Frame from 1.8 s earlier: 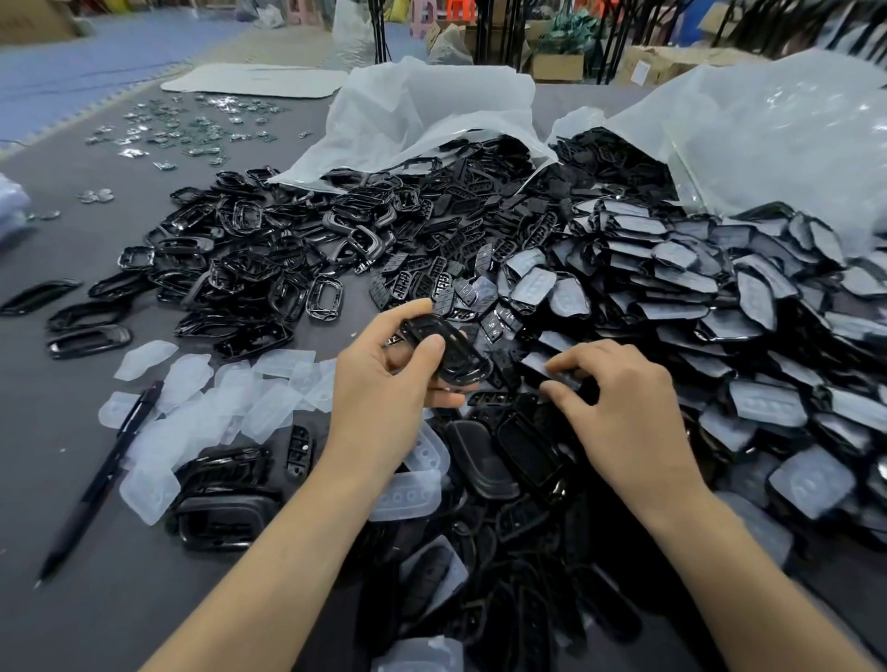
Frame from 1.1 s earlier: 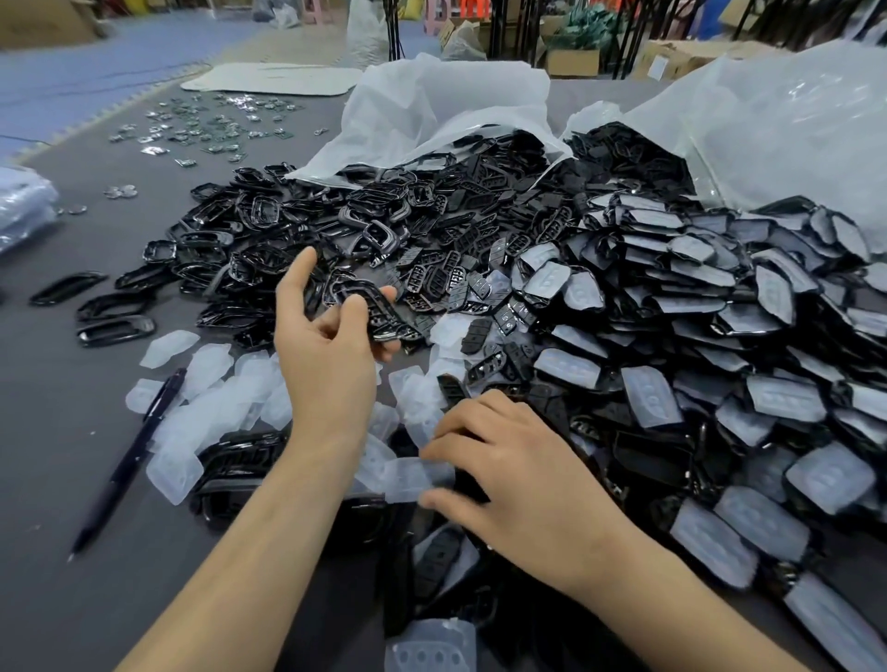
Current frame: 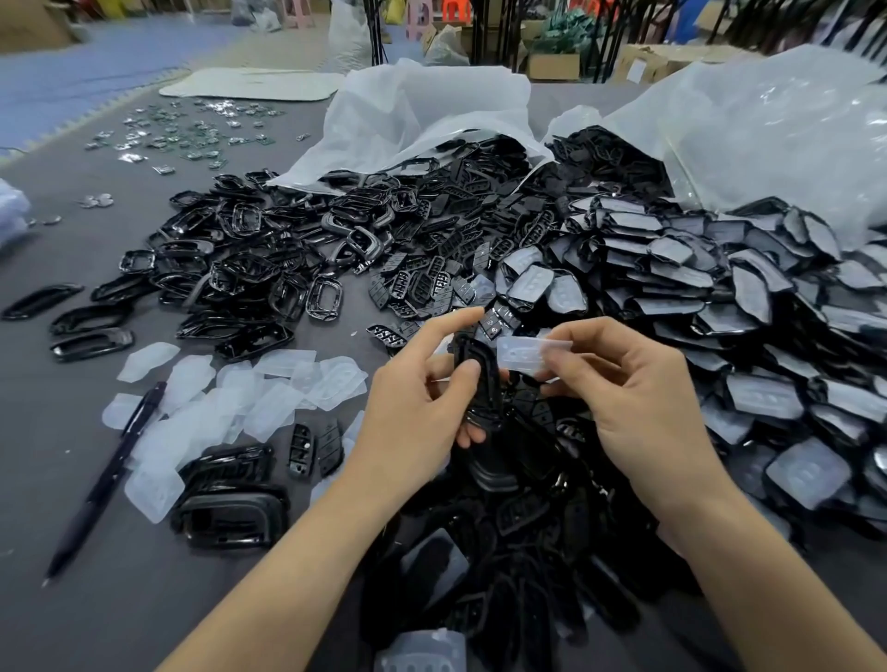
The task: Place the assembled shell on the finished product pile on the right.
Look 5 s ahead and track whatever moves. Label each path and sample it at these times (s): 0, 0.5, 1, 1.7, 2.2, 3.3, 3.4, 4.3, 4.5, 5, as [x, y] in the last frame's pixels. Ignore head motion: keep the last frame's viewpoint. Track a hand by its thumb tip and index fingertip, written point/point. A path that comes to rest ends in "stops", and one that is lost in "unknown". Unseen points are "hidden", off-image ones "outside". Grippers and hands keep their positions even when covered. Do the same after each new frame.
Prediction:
black plastic key shell: [478, 380] [495, 373] [503, 370] [516, 369] [512, 384] [507, 359] [506, 360] [519, 360] [518, 362] [535, 396]
translucent protective film: [532, 355] [507, 407] [517, 396] [526, 391] [577, 320] [515, 398] [516, 394] [528, 391] [528, 389] [535, 387]
left hand: [470, 361]/[490, 309] [486, 367]/[497, 349] [502, 375]/[511, 337] [516, 375]/[542, 324] [506, 361]/[512, 325] [515, 372]/[514, 342] [514, 370]/[508, 351] [525, 374]/[528, 321] [522, 372]/[530, 324] [534, 384]/[556, 356]
right hand: [540, 348]/[535, 349] [514, 391]/[522, 384] [528, 375]/[525, 376] [541, 362]/[558, 379] [605, 321]/[617, 304] [525, 388]/[509, 358] [528, 381]/[516, 364] [538, 349]/[539, 351] [530, 351]/[549, 351] [534, 375]/[535, 348]

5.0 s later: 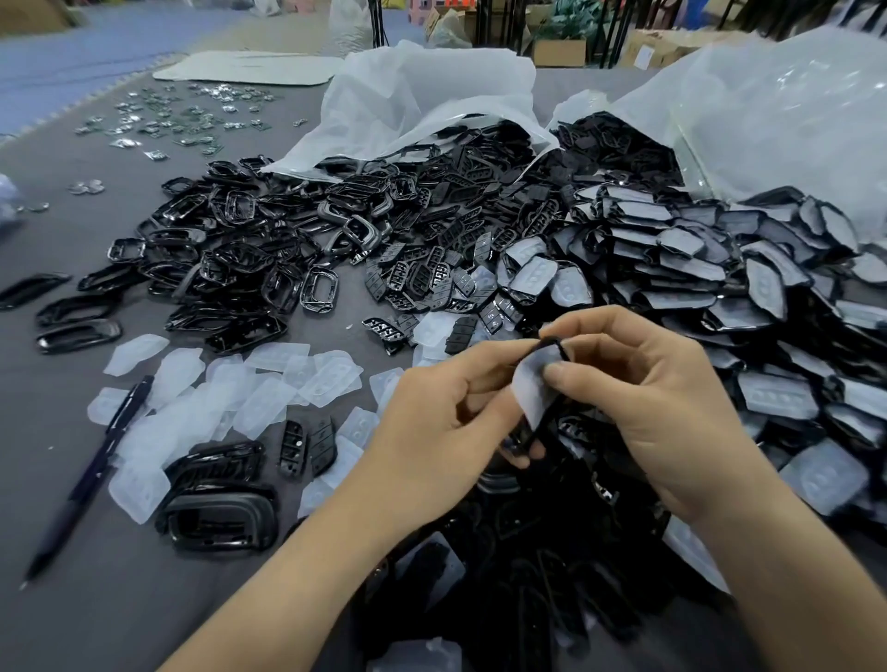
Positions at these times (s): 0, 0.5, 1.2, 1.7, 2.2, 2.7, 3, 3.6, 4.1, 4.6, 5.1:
black plastic key shell: [535, 395] [524, 392] [528, 392] [530, 398] [515, 392] [516, 403] [537, 372] [525, 369] [530, 379] [547, 376] [520, 379]
translucent protective film: [535, 385] [527, 388] [531, 391] [531, 396] [516, 392] [516, 405] [537, 372] [525, 369] [530, 379] [547, 376] [520, 378]
left hand: [535, 382]/[558, 352] [516, 370]/[546, 356] [520, 376]/[551, 356] [522, 378]/[557, 360] [504, 371]/[535, 364] [517, 370]/[528, 381] [504, 357]/[518, 366] [498, 355]/[518, 332] [523, 394]/[544, 345] [513, 382]/[531, 369] [519, 390]/[513, 390]
right hand: [535, 372]/[536, 344] [536, 372]/[534, 348] [534, 354]/[537, 352] [540, 353]/[541, 353] [531, 356]/[525, 355] [523, 366]/[523, 365] [561, 340]/[560, 347] [542, 366]/[552, 336] [548, 379]/[558, 349] [563, 373]/[566, 342] [542, 370]/[524, 345]

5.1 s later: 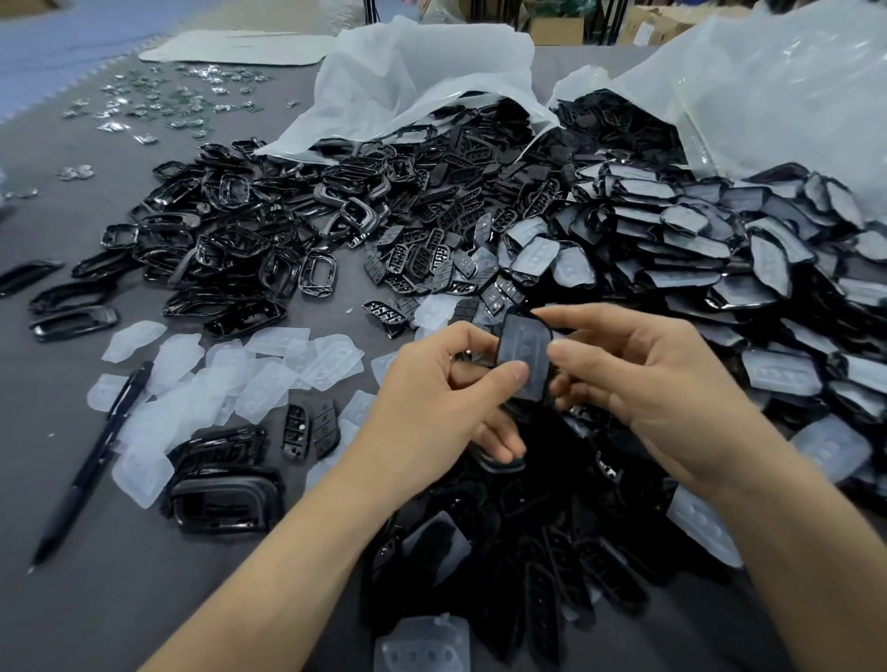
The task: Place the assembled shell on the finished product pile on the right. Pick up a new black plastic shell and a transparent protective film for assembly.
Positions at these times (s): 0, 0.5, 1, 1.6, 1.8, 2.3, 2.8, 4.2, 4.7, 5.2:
black plastic key shell: [524, 359] [535, 368] [539, 369] [547, 374] [546, 379] [546, 382] [559, 367] hidden hidden hidden
translucent protective film: [524, 358] [533, 365] [538, 368] [545, 371] [545, 376] [546, 382] [559, 367] hidden hidden hidden
black plastic key shell: [317, 274] [317, 274] [317, 274] [317, 274] [317, 274] [317, 274] [317, 274] [317, 274] [317, 274] [450, 271]
black button insert: hidden hidden hidden hidden hidden hidden hidden [473, 356] [473, 356] [522, 384]
left hand: [522, 370]/[517, 370] [532, 377]/[537, 365] [542, 379]/[535, 372] [550, 384]/[533, 372] [545, 390]/[534, 377] [539, 383]/[556, 368] [545, 371]/[551, 333] [449, 330]/[469, 289] [374, 305]/[413, 275] [445, 288]/[457, 242]
right hand: [546, 350]/[528, 325] [539, 353]/[554, 369] [540, 332]/[552, 370] [541, 326]/[554, 368] [539, 330]/[552, 367] [533, 330]/[555, 361] [550, 324]/[552, 327] [459, 376]/[478, 357] [496, 349]/[501, 337] [508, 342]/[520, 295]

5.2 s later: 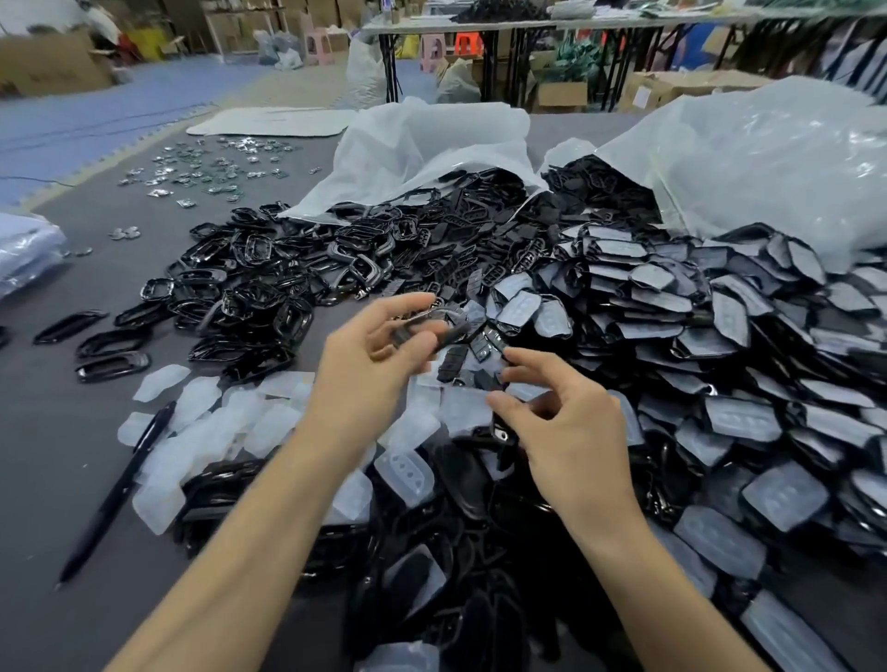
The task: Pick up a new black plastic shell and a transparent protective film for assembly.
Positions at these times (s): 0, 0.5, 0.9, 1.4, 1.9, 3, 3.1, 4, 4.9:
black plastic key shell: [430, 327] [476, 370] [479, 387] [462, 385] [465, 361] [465, 373] [464, 372] [453, 360] [477, 369]
black button insert: [502, 427] [524, 400] [512, 393] [484, 386] [507, 350] [514, 349] [512, 351] [517, 356] [522, 348]
left hand: [430, 339]/[439, 301] [465, 388]/[480, 369] [493, 405]/[504, 387] [462, 383]/[473, 375] [457, 376]/[464, 372] [463, 377]/[449, 345] [460, 376]/[452, 348] [422, 355]/[438, 352] [444, 365]/[451, 361]
right hand: [487, 389]/[497, 346] [522, 368]/[535, 349] [514, 363]/[516, 363] [488, 384]/[484, 381] [527, 352]/[526, 349] [531, 362]/[529, 355] [530, 364]/[528, 359] [538, 365]/[528, 355] [514, 385]/[502, 369]

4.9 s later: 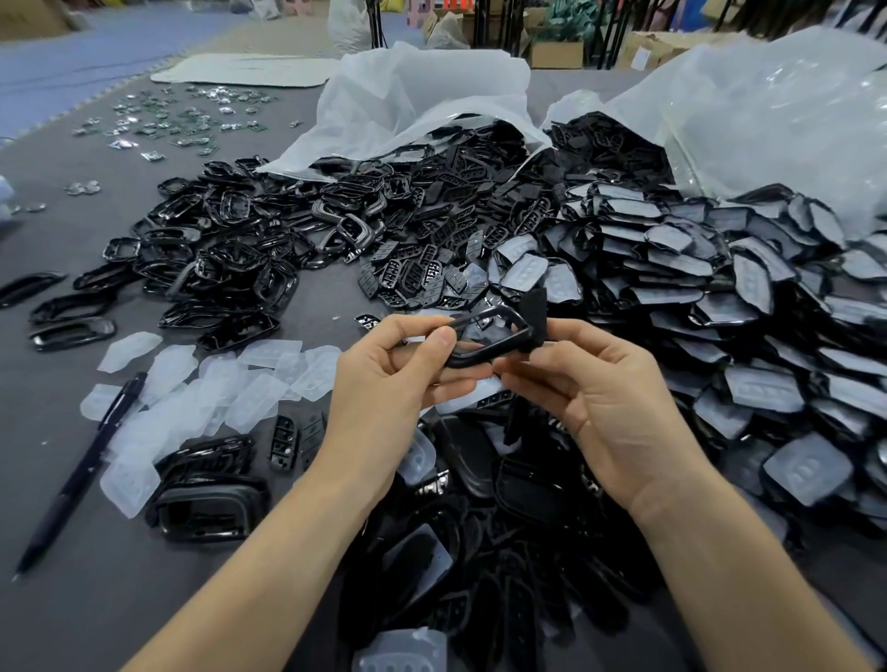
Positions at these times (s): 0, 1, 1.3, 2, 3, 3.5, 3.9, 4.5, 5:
black plastic key shell: [488, 335] [494, 357] [488, 350] [495, 345] [491, 369] [386, 337] [395, 334] [407, 356] [421, 356]
black button insert: [534, 313] [519, 351] [497, 349] [499, 344] [494, 368] [389, 335] [397, 332] [407, 353] [421, 353]
translucent protective film: [471, 394] [471, 394] [471, 394] [471, 394] [471, 394] [471, 394] [496, 349] [570, 289] [571, 288]
left hand: [448, 331]/[456, 327] [464, 341]/[480, 328] [456, 333]/[471, 318] [481, 351]/[484, 321] [498, 387]/[492, 356] [396, 334]/[419, 328] [410, 331]/[436, 315] [412, 348]/[418, 325] [428, 354]/[434, 326]
right hand: [525, 353]/[514, 335] [534, 343]/[558, 353] [523, 346]/[508, 353] [513, 350]/[523, 332] [516, 359]/[501, 335] [464, 402]/[431, 380] [514, 348]/[496, 338] [561, 319]/[546, 308] [565, 321]/[561, 312]

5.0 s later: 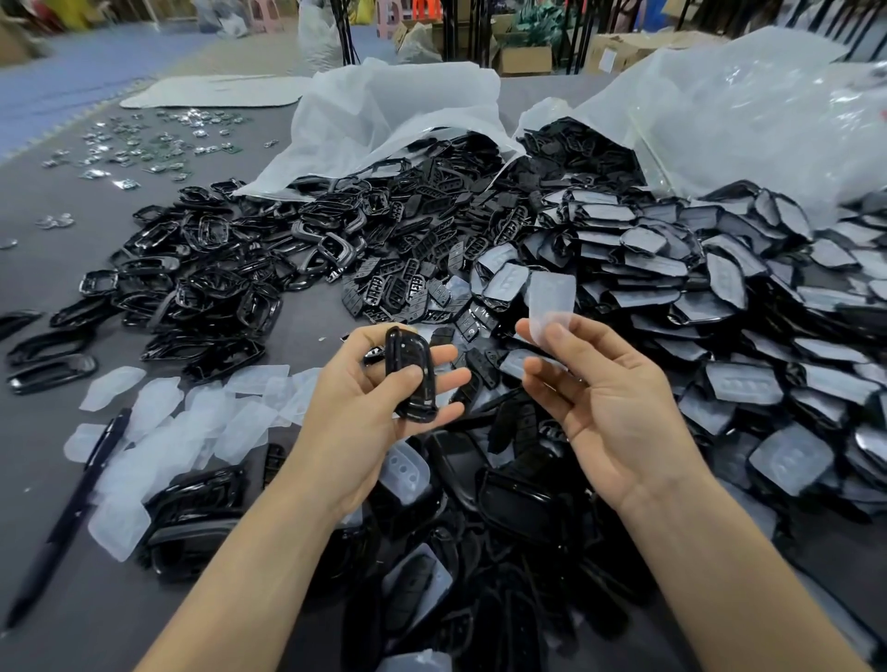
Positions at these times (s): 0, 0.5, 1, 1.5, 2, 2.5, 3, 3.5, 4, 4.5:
black plastic key shell: [410, 373] [427, 373] [461, 379] [468, 373] [468, 370] [469, 362] [474, 366] [473, 374] [469, 397] [466, 404]
translucent protective film: [550, 305] [513, 347] [473, 398] [478, 396] [476, 395] [479, 388] [481, 394] [480, 389] [469, 399] [465, 405]
left hand: [417, 370]/[422, 342] [433, 371]/[439, 317] [486, 386]/[469, 310] [475, 386]/[495, 333] [477, 370]/[510, 325] [477, 362]/[495, 318] [478, 370]/[501, 320] [485, 377]/[508, 343] [477, 378]/[514, 374] [477, 383]/[516, 368]
right hand: [549, 331]/[544, 321] [526, 344]/[520, 331] [479, 376]/[482, 374] [472, 370]/[489, 372] [495, 359]/[506, 356] [512, 357]/[511, 361] [508, 357]/[519, 365] [486, 360]/[506, 352] [483, 390]/[488, 369] [481, 378]/[487, 372]

